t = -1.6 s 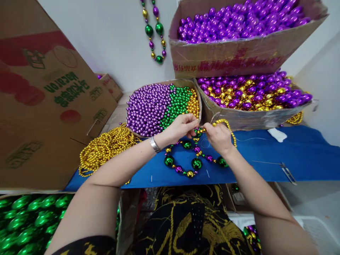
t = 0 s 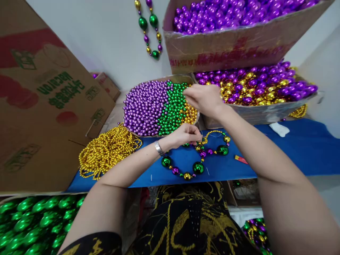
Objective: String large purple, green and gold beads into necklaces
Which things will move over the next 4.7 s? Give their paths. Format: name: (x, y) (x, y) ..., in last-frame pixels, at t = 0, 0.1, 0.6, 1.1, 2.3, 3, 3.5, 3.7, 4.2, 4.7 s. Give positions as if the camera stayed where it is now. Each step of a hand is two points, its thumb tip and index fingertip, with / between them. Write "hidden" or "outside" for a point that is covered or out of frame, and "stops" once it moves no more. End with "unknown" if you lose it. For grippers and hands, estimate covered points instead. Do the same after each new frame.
purple, green and gold bead necklace: (198, 152) (199, 152) (195, 152) (197, 153) (189, 155) (186, 155) (187, 153) (187, 153) (189, 154) (186, 155)
left hand: (204, 139)/(201, 141) (204, 137)/(201, 140) (198, 129)/(196, 131) (199, 127)/(197, 131) (187, 147)/(187, 150) (174, 142)/(175, 145) (176, 145)/(181, 138) (182, 144)/(183, 140) (162, 146)/(164, 151) (182, 138)/(183, 140)
right hand: (185, 99)/(182, 102) (180, 109)/(166, 109) (199, 129)/(194, 128) (202, 140)/(201, 136) (188, 140)/(190, 142) (180, 138)/(182, 140) (184, 140)/(185, 142) (181, 140)/(183, 143) (196, 134)/(200, 138) (176, 129)/(175, 130)

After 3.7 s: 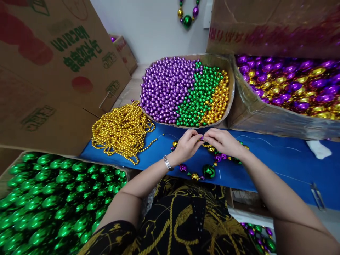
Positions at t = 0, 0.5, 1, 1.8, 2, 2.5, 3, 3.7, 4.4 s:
purple, green and gold bead necklace: (207, 154) (207, 154) (207, 157) (207, 157) (207, 157) (210, 155) (209, 159) (225, 160) (224, 157)
left hand: (203, 143)/(205, 138) (182, 140)/(180, 145) (207, 137)/(206, 139) (202, 135)/(202, 137) (198, 133)/(200, 135) (191, 136)/(188, 142) (220, 146)/(218, 140) (234, 155)/(239, 149) (233, 152)/(235, 143)
right hand: (204, 138)/(204, 141) (217, 133)/(221, 138) (202, 124)/(199, 125) (198, 136)/(193, 134) (203, 137)/(201, 137) (226, 128)/(227, 131) (221, 140)/(216, 144) (265, 163)/(263, 163) (316, 181)/(308, 182)

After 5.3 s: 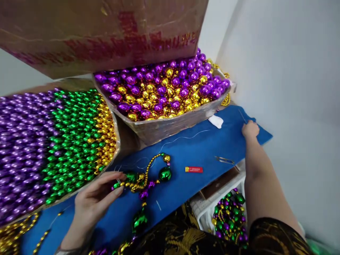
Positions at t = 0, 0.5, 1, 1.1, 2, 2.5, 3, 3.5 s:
purple, green and gold bead necklace: (141, 191) (134, 202) (118, 224) (115, 227) (112, 228) (113, 233) (108, 231) (108, 229)
red lighter: (194, 169) (194, 169) (194, 169) (194, 169) (194, 169) (186, 174) (138, 189) (130, 188)
metal thread snips: (225, 160) (225, 160) (216, 156) (192, 169) (202, 156) (213, 162) stops
long beading needle: (242, 116) (210, 140) (205, 148) stops
left hand: (121, 188)/(120, 176) (124, 192)/(121, 179) (129, 202)/(128, 185) (129, 207)/(129, 188) (123, 211)/(123, 187) (121, 213)/(119, 182) (121, 218)/(120, 182) (121, 216)/(117, 182)
right hand: (243, 122)/(245, 122) (223, 143)/(221, 140) (215, 160)/(211, 153) (194, 166)/(189, 159) (203, 160)/(203, 155) (184, 177)/(182, 169) (134, 192)/(142, 189) (123, 194)/(138, 188)

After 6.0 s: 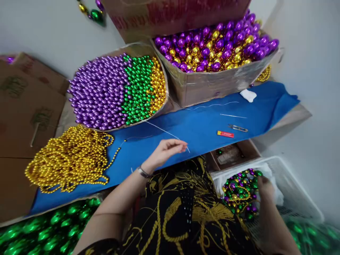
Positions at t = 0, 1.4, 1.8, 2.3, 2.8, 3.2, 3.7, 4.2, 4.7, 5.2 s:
white thread: (169, 134) (173, 134) (174, 133) (155, 131) (142, 126) (154, 110) (143, 126) (138, 128) stops
long strand of small gold beads: (69, 159) (69, 159) (69, 159) (50, 160) (29, 164) outside (36, 162) (34, 163) (34, 164) (32, 164)
left hand: (184, 146)/(187, 144) (138, 139)/(141, 138) (137, 140)/(140, 139) (149, 142)/(151, 143) (149, 138)/(147, 126) (155, 123)/(162, 122) (148, 136)/(149, 142) (139, 137)/(142, 138) (138, 138)/(142, 140) (141, 140)/(144, 143)

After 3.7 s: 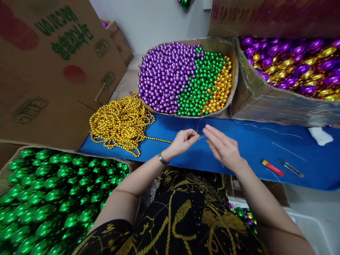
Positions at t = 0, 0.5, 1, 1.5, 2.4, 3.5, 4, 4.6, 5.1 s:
white thread: (200, 126) (194, 126) (196, 125) (195, 127) (199, 130) hidden hidden (226, 141) (241, 150)
long strand of small gold beads: (121, 124) (118, 124) (118, 124) (118, 123) (118, 124) (125, 123) (132, 126) (140, 130) (135, 130)
left hand: (201, 137)/(197, 142) (194, 135)/(193, 136) (193, 135)/(192, 137) (195, 139)/(193, 141) (188, 136)/(188, 138) (125, 120)/(127, 118) unknown
right hand: (209, 140)/(205, 129) (203, 135)/(197, 135) (193, 139)/(192, 133) (196, 135)/(191, 131) (214, 124)/(214, 126) (199, 118)/(205, 119) unknown

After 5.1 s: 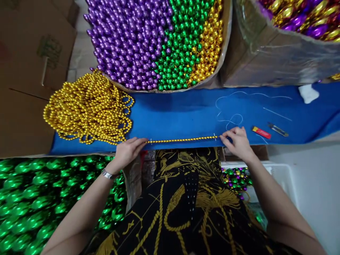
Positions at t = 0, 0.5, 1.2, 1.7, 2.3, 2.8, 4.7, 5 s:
long strand of small gold beads: (106, 117) (106, 116) (100, 114) (97, 116) stops
right hand: (221, 137)/(221, 138) (220, 137)/(223, 140) (218, 137)/(222, 140) (217, 138)/(222, 139) (217, 139)/(222, 139) (217, 138)/(223, 139) (229, 137)/(235, 139) (226, 137)/(232, 137)

